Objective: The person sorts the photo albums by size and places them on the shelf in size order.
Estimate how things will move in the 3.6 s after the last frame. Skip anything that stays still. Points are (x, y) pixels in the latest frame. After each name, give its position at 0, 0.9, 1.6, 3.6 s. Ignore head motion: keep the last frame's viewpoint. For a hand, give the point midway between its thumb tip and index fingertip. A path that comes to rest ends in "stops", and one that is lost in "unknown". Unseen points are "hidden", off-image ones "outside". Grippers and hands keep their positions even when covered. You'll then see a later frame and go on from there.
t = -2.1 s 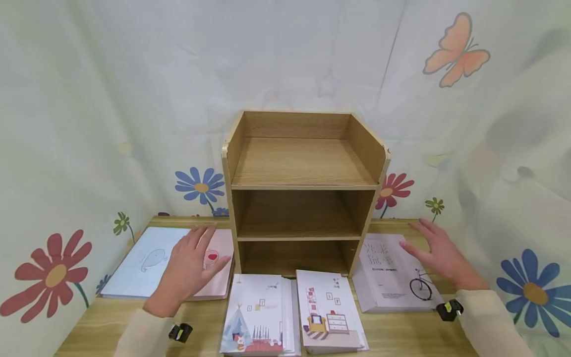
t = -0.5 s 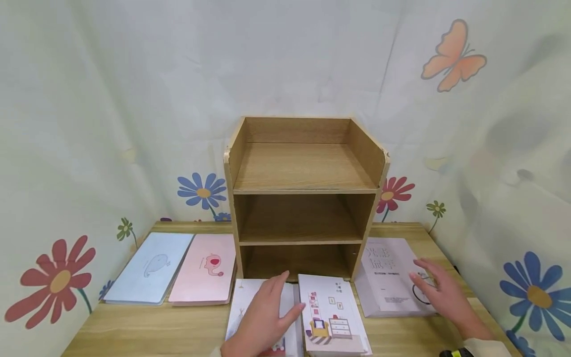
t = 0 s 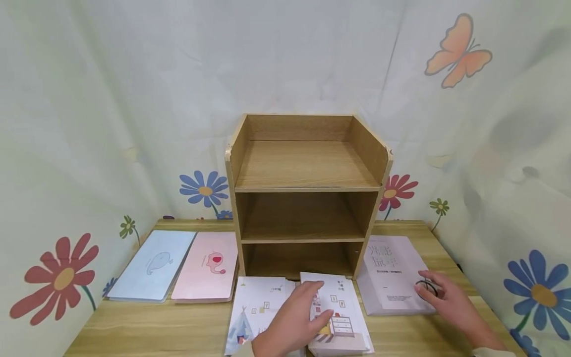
left hand: (322, 293) (350, 295) (357, 288) (362, 292)
right hand: (406, 277) (410, 279) (414, 278) (419, 289)

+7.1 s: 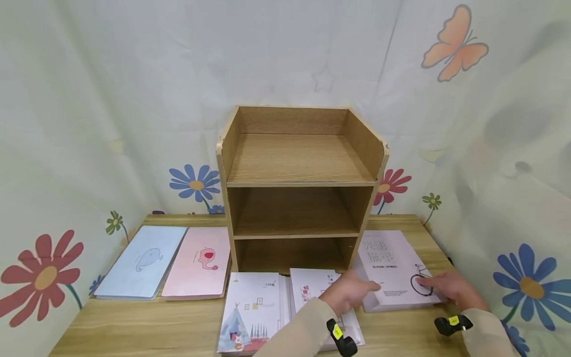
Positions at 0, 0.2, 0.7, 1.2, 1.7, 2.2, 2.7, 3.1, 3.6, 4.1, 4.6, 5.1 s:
right hand: (412, 281) (412, 282) (411, 281) (411, 280) (411, 280) (413, 276) (418, 270) (418, 269) (419, 269) stops

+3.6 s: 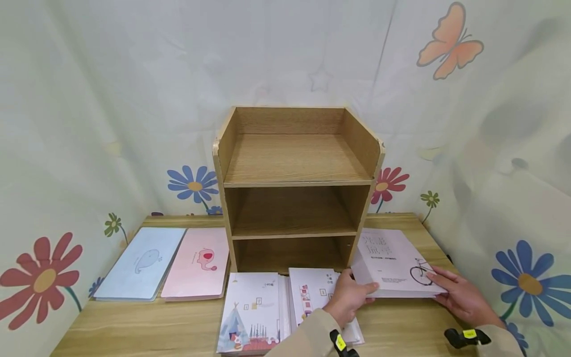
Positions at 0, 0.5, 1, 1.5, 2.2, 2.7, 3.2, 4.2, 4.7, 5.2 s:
large lilac photo album with bicycle cover: (394, 261) (395, 260) (395, 259) (396, 260) (398, 256) (401, 252) (404, 244) (411, 233) (414, 227) (416, 220)
left hand: (363, 275) (361, 275) (361, 274) (361, 276) (364, 274) (367, 268) (371, 262) (378, 251) (381, 246) (382, 238)
right hand: (418, 266) (420, 267) (420, 267) (422, 267) (425, 261) (429, 256) (432, 249) (441, 237) (447, 230) (450, 224)

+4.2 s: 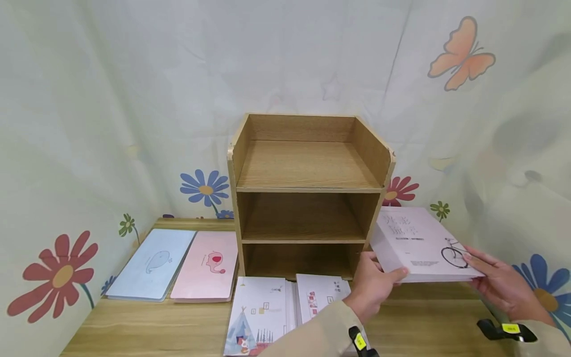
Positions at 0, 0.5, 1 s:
large lilac photo album with bicycle cover: (420, 243) (424, 236) (426, 230)
left hand: (386, 260) (390, 255) (391, 247)
right hand: (452, 248) (458, 241) (461, 235)

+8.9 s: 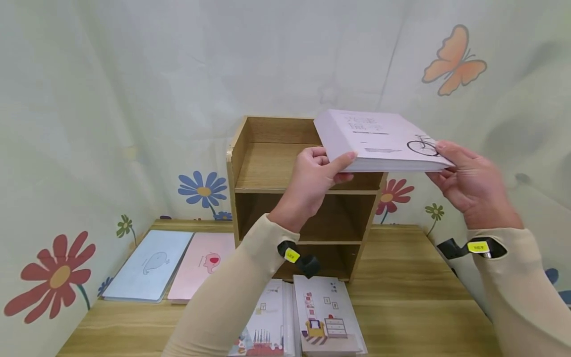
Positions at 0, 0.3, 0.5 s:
large lilac photo album with bicycle cover: (379, 139) (370, 138) (363, 138)
left hand: (339, 152) (330, 151) (322, 151)

